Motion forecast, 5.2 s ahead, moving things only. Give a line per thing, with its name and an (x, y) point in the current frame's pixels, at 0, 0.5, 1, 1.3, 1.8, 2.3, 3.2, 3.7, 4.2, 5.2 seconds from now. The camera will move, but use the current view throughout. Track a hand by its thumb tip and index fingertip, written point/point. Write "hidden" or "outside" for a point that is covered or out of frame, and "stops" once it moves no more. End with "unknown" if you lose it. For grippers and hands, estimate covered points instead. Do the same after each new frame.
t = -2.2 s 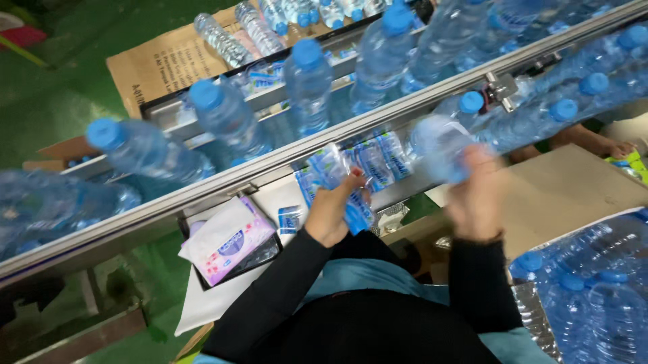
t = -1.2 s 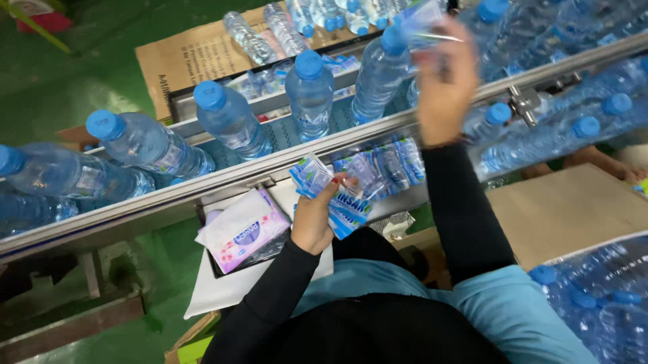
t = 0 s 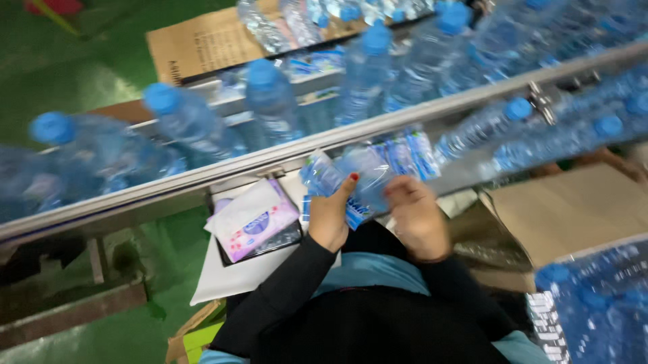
stack of blue bottle labels: (332, 189) (356, 192) (306, 192) (262, 212) (242, 217) (265, 202) (316, 183) (308, 185) (321, 173) (346, 167)
blue bottle label sleeve: (366, 174) (490, 126) (468, 132) stops
blue bottle label sleeve: hidden hidden (338, 198) (343, 89) (238, 124) hidden hidden hidden hidden hidden
blue bottle label sleeve: hidden hidden hidden hidden hidden hidden (359, 162) (332, 90) hidden hidden
left hand: (354, 185)/(346, 178) (366, 184)/(369, 179) (339, 186)/(325, 179) (265, 203)/(273, 190) (248, 202)/(249, 191) (272, 185)/(278, 180) (330, 173)/(324, 166) (310, 171)/(305, 164) (336, 164)/(340, 157) (358, 154)/(364, 149)
right hand: (392, 217)/(390, 190) (471, 131)/(527, 123) (350, 207)/(353, 198) (330, 135)/(328, 125) (235, 145)/(262, 85) (385, 121)/(385, 117) (397, 161)/(395, 151) (324, 109)/(365, 67) (436, 112)/(433, 120) (544, 78)/(557, 80)

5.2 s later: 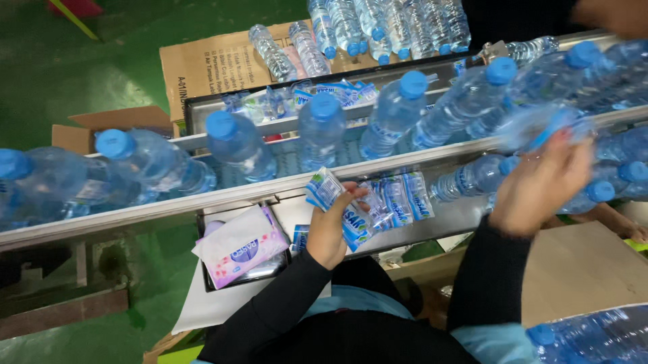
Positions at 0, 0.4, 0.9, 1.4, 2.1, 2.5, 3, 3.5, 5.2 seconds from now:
stack of blue bottle labels: (339, 207) (339, 204) (337, 204) (334, 203) (339, 198) (353, 202) (346, 200) (350, 202) (382, 68)
water bottle with blue cap: (471, 178) (471, 178) (471, 178) (471, 178) (471, 178) (471, 178) (471, 178) (471, 178) (475, 99)
blue bottle label sleeve: (464, 180) (464, 180) (464, 180) (464, 180) (464, 180) (464, 180) (464, 180) (464, 180) (447, 112)
blue bottle label sleeve: (542, 126) (428, 111) hidden hidden hidden hidden hidden hidden hidden
left hand: (352, 196)/(358, 190) (354, 196)/(352, 189) (356, 194)/(351, 188) (356, 189)/(349, 183) (357, 189)/(352, 183) (363, 194)/(372, 186) (365, 193)/(361, 186) (372, 194)/(369, 192) (344, 93)/(355, 85)
right hand: (540, 143)/(552, 146) (413, 118)/(469, 104) (358, 129)/(418, 93) (383, 198)/(384, 195) (387, 179)/(423, 154) (577, 104)/(579, 96) (411, 171)/(423, 169) (638, 88)/(630, 89) (557, 52)/(548, 91)

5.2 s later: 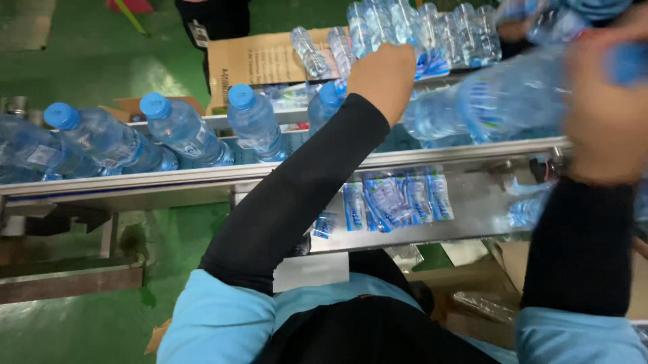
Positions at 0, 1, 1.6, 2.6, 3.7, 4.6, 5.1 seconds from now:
stack of blue bottle labels: (425, 67) (338, 203) (314, 212) (326, 226) (193, 249) (164, 231) (197, 240)
water bottle with blue cap: (511, 99) (437, 116) hidden hidden hidden hidden hidden
water bottle with blue cap: hidden hidden (394, 114) (632, 347) hidden hidden hidden
blue bottle label sleeve: hidden hidden hidden hidden hidden (297, 97) (239, 144)
left hand: (387, 87)/(399, 80) (350, 192)/(351, 189) (323, 206)/(326, 199) (333, 227)/(340, 213) (206, 242)/(206, 227) (165, 224)/(166, 208) (204, 228)/(207, 218)
right hand: (594, 58)/(583, 93) (419, 203)/(413, 193) (368, 124)/(416, 98) outside (208, 128)/(215, 103) (310, 103)/(320, 102) (251, 173)/(280, 127)

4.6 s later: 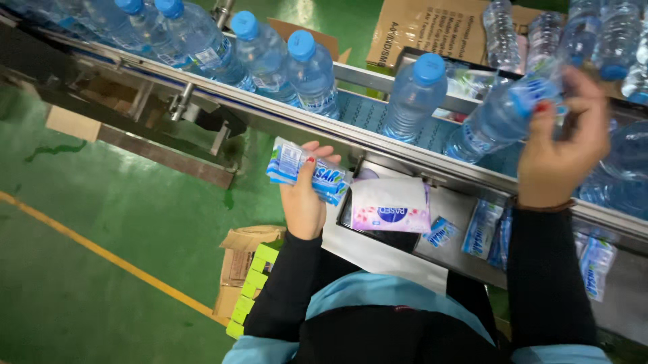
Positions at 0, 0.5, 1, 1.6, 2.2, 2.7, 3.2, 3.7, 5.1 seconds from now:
stack of blue bottle labels: (309, 172) (332, 193) (366, 196) (268, 152) (176, 154) (176, 176) (123, 134) (267, 214) (221, 235)
water bottle with blue cap: hidden hidden hidden hidden (243, 45) (243, 45) (110, 20) (297, 186) (243, 203)
blue bottle label sleeve: (532, 93) (424, 119) (424, 119) hidden hidden hidden hidden hidden hidden
blue bottle label sleeve: hidden hidden (535, 140) (457, 122) hidden hidden hidden hidden hidden
blue bottle label sleeve: hidden hidden hidden hidden outside (157, 41) (77, 32) hidden hidden
left hand: (313, 166)/(318, 151) (344, 185)/(346, 176) (378, 186)/(381, 176) (282, 141)/(279, 132) (173, 142)/(174, 140) (174, 166)/(174, 165) (139, 125)/(120, 118) (288, 232)/(275, 206) (249, 235)/(249, 233)
right hand: (544, 106)/(559, 109) (419, 154)/(486, 119) (529, 166)/(543, 156) (362, 155)/(409, 121) (180, 1)/(187, 10) (150, 53)/(168, 2) (109, 5)/outside (265, 234)/(289, 174) (157, 11)/outside

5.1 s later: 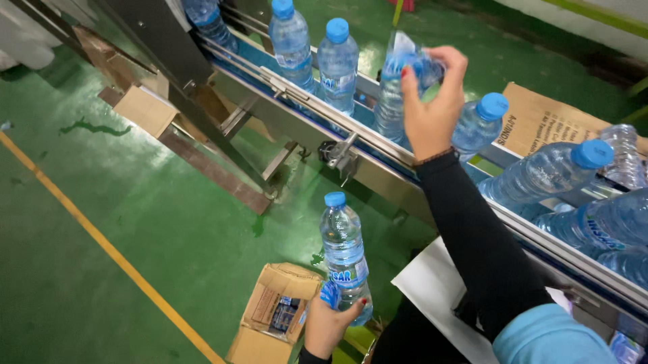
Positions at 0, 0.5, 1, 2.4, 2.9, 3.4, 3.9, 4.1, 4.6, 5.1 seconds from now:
stack of blue bottle labels: (329, 294) (399, 310) hidden (299, 223) (296, 233) (292, 175) (297, 189) (286, 199) (301, 175) (299, 181)
water bottle with blue cap: (345, 259) (436, 292) hidden hidden hidden hidden hidden hidden hidden hidden
blue bottle label sleeve: (408, 63) (355, 36) (318, 61) hidden hidden hidden hidden hidden hidden hidden
blue bottle label sleeve: hidden hidden hidden (321, 39) (286, 51) (298, 60) hidden hidden hidden hidden
blue bottle label sleeve: hidden hidden hidden hidden hidden (312, 174) (305, 25) (290, 53) (308, 70) (308, 70)
blue bottle label sleeve: hidden hidden hidden hidden hidden hidden hidden hidden (358, 135) (323, 65)
left hand: (367, 306)/(358, 299) (413, 334)/(402, 301) (447, 345)/(444, 345) (291, 208)/(301, 199) (294, 228)/(299, 207) (305, 155)/(308, 161) (294, 182)/(300, 163) (282, 188)/(287, 177) (298, 159)/(307, 150) (298, 169)/(303, 159)
right hand: (412, 73)/(429, 58) (362, 50)/(374, 63) (308, 63)/(350, 15) (316, 35)/(327, 15) (276, 60)/(305, 15) (307, 193)/(319, 161) (312, 31)/(317, 41) (284, 59)/(311, 7) (369, 137)/(365, 126) (313, 71)/(343, 19)

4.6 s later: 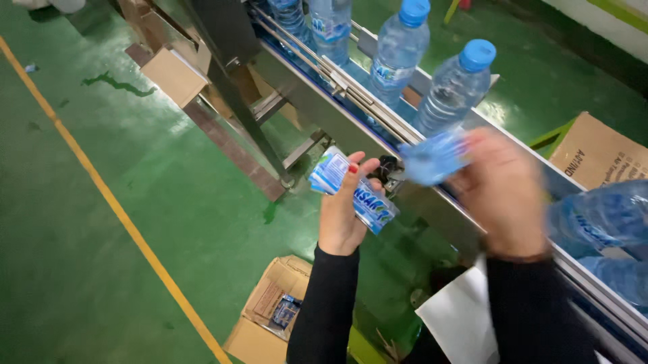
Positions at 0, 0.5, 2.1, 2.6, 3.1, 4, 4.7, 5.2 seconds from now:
stack of blue bottle labels: (352, 190) (349, 196) (496, 328) outside outside outside outside outside
blue bottle label sleeve: (435, 158) (405, 66) hidden hidden hidden hidden hidden hidden
blue bottle label sleeve: hidden hidden (566, 358) outside outside hidden hidden hidden
left hand: (355, 172)/(362, 161) (350, 182)/(355, 170) (525, 346)/(510, 322) outside outside outside outside outside
right hand: (449, 164)/(448, 149) (389, 70)/(448, 14) outside unknown

